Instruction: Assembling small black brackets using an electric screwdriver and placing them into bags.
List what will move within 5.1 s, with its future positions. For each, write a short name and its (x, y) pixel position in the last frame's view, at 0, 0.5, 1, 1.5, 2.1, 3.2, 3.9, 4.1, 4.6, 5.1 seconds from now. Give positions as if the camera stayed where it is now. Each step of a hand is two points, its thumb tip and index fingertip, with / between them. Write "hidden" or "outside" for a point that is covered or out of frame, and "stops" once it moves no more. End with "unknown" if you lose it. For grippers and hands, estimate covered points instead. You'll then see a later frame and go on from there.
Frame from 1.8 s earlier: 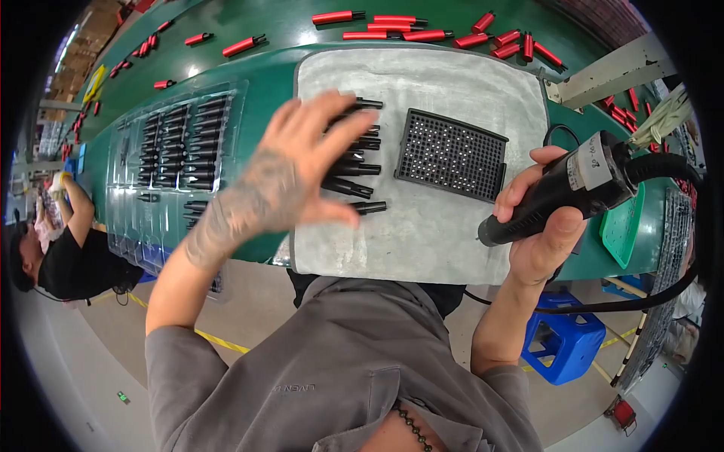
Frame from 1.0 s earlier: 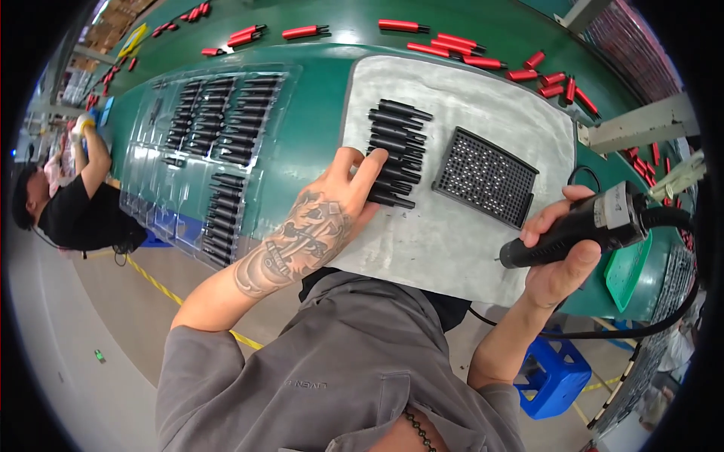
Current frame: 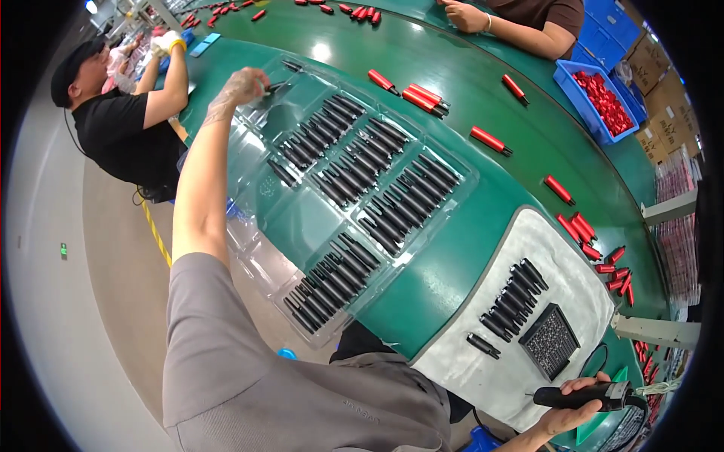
black electric screwdriver: (583, 395) (576, 407) (586, 396) (595, 395) (597, 405) (639, 346) (617, 343) (616, 340) stops
black cylindrical bracket: (273, 87) (361, 110) (568, 225) (571, 276) hidden (556, 272) (561, 263) (568, 270) stops
left hand: (261, 84)/(261, 83) (324, 69)/(304, 68) (531, 203)/(546, 196) (545, 255)/(547, 254) (535, 220)/(539, 215) (517, 254)/(517, 240) (534, 247)/(536, 240) (543, 256)/(545, 249) (542, 251)/(545, 244) (544, 259)/(548, 248)
right hand: (598, 403)/(602, 367) (597, 420)/(599, 387) (588, 410)/(590, 372) (590, 409)/(591, 365) (591, 415)/(601, 374) unknown

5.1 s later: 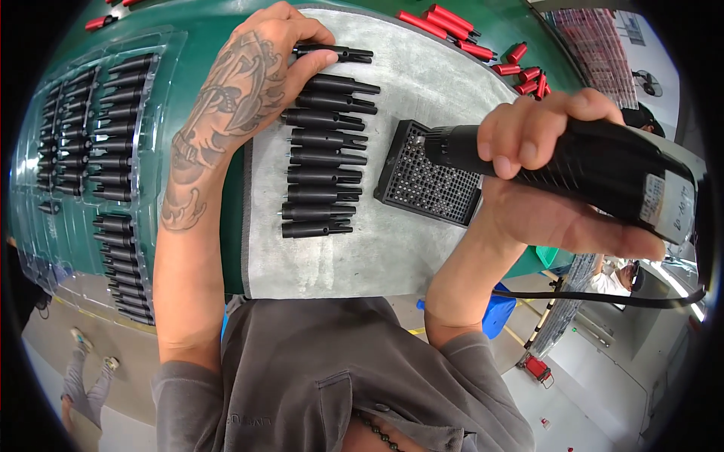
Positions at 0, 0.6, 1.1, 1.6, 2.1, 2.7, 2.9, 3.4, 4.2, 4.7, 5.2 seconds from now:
black electric screwdriver: (563, 162) (527, 39) (509, 22) (475, 2) (568, 137) (551, 191) (547, 190) (551, 204) (484, 18) (459, 17) (566, 191)
left hand: (346, 63)/(348, 45) (328, 55)/(330, 36) (338, 50)/(342, 32) (336, 58)/(342, 42) (376, 61)/(378, 43) (332, 55)/(328, 44) (330, 55)/(327, 44) (333, 56)/(330, 44) (341, 57)/(339, 46) stops

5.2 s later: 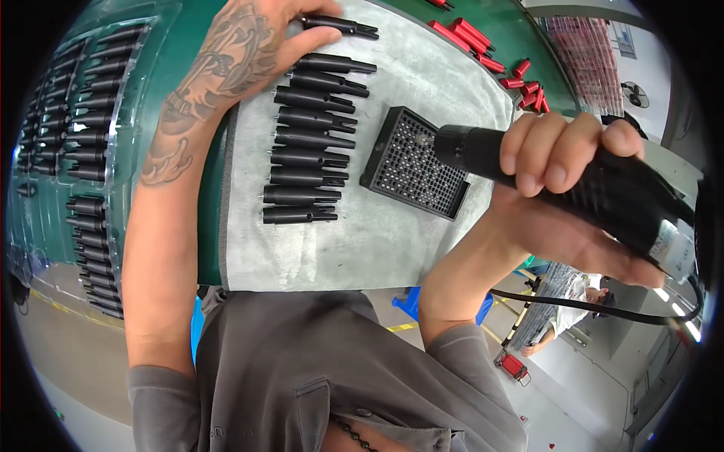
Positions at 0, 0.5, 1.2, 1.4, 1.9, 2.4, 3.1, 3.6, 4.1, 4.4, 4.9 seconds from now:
black electric screwdriver: (568, 179) (549, 180) (571, 151) (553, 55) (516, 28) (542, 48) (544, 200) (540, 195) (541, 207) (584, 206) (537, 38)
black cylindrical bracket: (335, 63) (337, 63) (341, 54) (344, 54) (340, 55) (343, 52) stops
left hand: (337, 42)/(336, 30) (326, 64)/(326, 52) (334, 51)/(336, 42) (333, 54)/(335, 42) (332, 53)/(332, 39) (330, 55)/(329, 42) (328, 58)/(323, 47) unknown
right hand: (629, 311)/(625, 135) (623, 285)/(597, 130) unknown

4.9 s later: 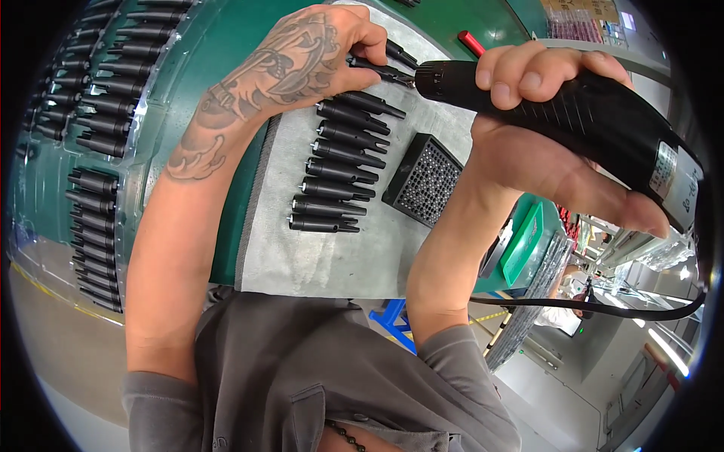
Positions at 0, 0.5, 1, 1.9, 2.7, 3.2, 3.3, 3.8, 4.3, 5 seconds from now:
black electric screwdriver: (566, 111) (552, 101) (570, 217) (556, 200) (575, 140) (552, 104) (554, 103) (571, 213) (559, 198) (583, 200)
black cylindrical bracket: (369, 104) (369, 104) (369, 104) (367, 90) stops
left hand: (370, 74)/(372, 62) (373, 69)/(370, 61) (374, 64)/(376, 55) (350, 90)/(353, 80) (349, 94)/(350, 82) stops
right hand: (639, 278)/(618, 62) (619, 235)/(565, 34) (617, 312)/(632, 194) (592, 295)/(599, 168) (624, 303)/(655, 108) (623, 245)/(574, 34) (624, 242)/(568, 32) (614, 310)/(626, 193) (608, 283)/(601, 161) (631, 309)/(638, 160)

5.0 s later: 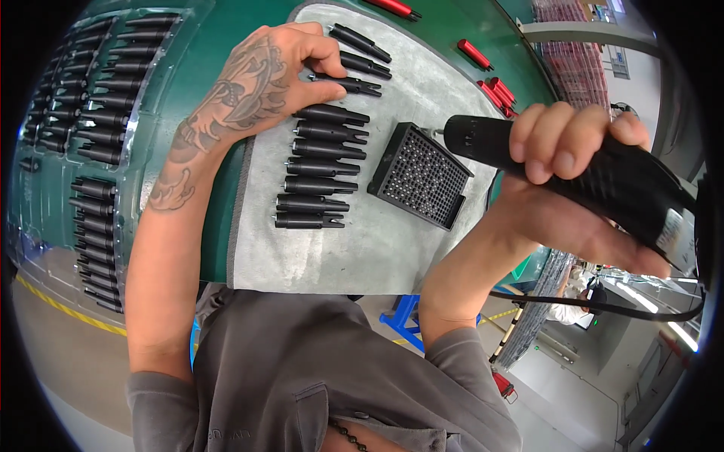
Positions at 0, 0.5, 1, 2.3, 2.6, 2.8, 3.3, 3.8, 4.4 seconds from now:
black electric screwdriver: (571, 167) (528, 83) (526, 81) (548, 170) (566, 185) (570, 162) (523, 91) (562, 147) (546, 186)
black cylindrical bracket: (333, 115) (333, 115) (333, 115) (335, 104) (336, 103) (342, 102) stops
right hand: (640, 286)/(620, 108) (637, 224)/outside (633, 229)/(553, 2) (610, 257)/(578, 119) (624, 285)/(611, 142) (640, 296)/(643, 107) (621, 242)/outside (633, 260)/(605, 67) (615, 273)/(582, 135)

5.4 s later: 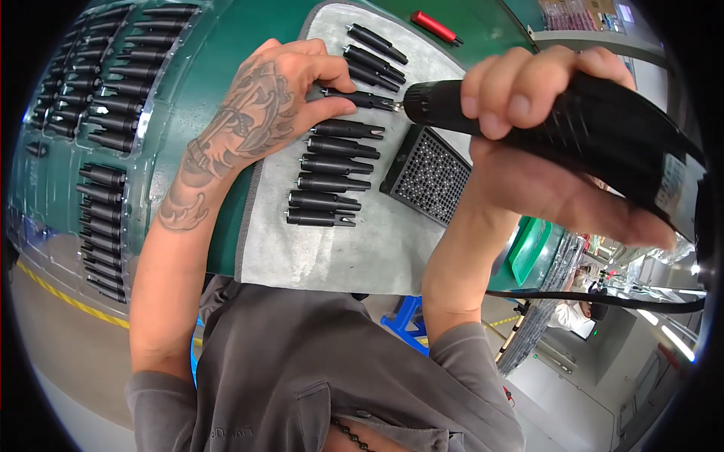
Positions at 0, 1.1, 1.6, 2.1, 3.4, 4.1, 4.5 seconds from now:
black electric screwdriver: (560, 122) (579, 190) (561, 171) (579, 184) (542, 92) (545, 127) hidden
black cylindrical bracket: (348, 130) (348, 130) (348, 118) stops
left hand: (341, 108)/(339, 98) (346, 105)/(339, 93) (335, 125)/(330, 114) (337, 124)/(338, 112) (338, 128)/(331, 119) stops
right hand: (645, 275)/(611, 36) (628, 289)/(630, 161) (612, 256)/(592, 136) (630, 285)/(624, 143) (627, 226)/(540, 9) (624, 244)/(555, 28) unknown

